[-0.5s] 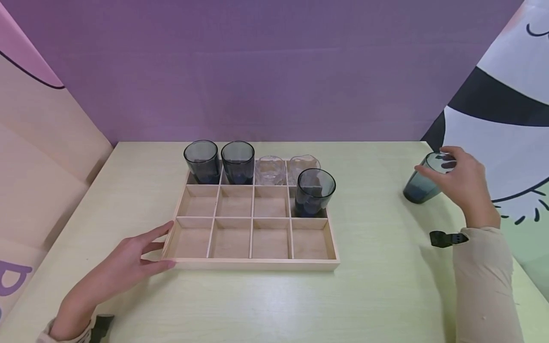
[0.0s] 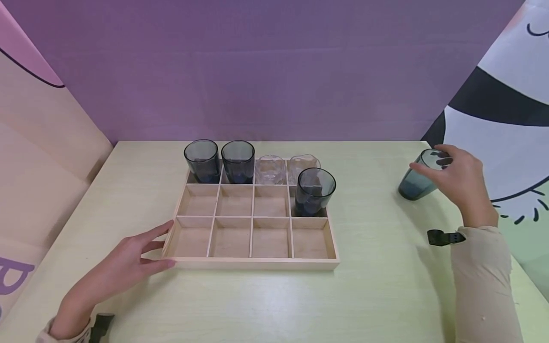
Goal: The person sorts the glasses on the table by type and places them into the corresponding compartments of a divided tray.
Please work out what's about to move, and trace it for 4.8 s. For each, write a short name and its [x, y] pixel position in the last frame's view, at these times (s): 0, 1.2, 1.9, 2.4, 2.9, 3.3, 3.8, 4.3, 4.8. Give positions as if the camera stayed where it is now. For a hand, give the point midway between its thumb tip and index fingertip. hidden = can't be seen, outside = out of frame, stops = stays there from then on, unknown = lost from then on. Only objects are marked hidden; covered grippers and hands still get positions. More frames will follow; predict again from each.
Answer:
dark blue-gray drinking glass: [423, 174] [393, 174] [384, 167] [383, 160] [384, 153] [375, 147] [348, 145] [315, 155] [293, 185]
right hand: [427, 155] [394, 157] [384, 152] [382, 148] [381, 143] [371, 137] [343, 136] [309, 146] [287, 178]

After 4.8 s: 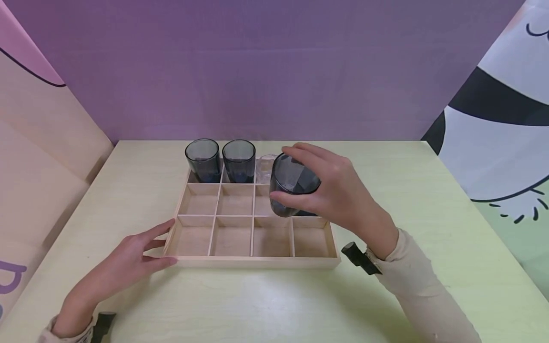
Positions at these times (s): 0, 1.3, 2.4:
dark blue-gray drinking glass: [294, 183] [272, 224] [273, 230]
right hand: [289, 176] [269, 221] [271, 225]

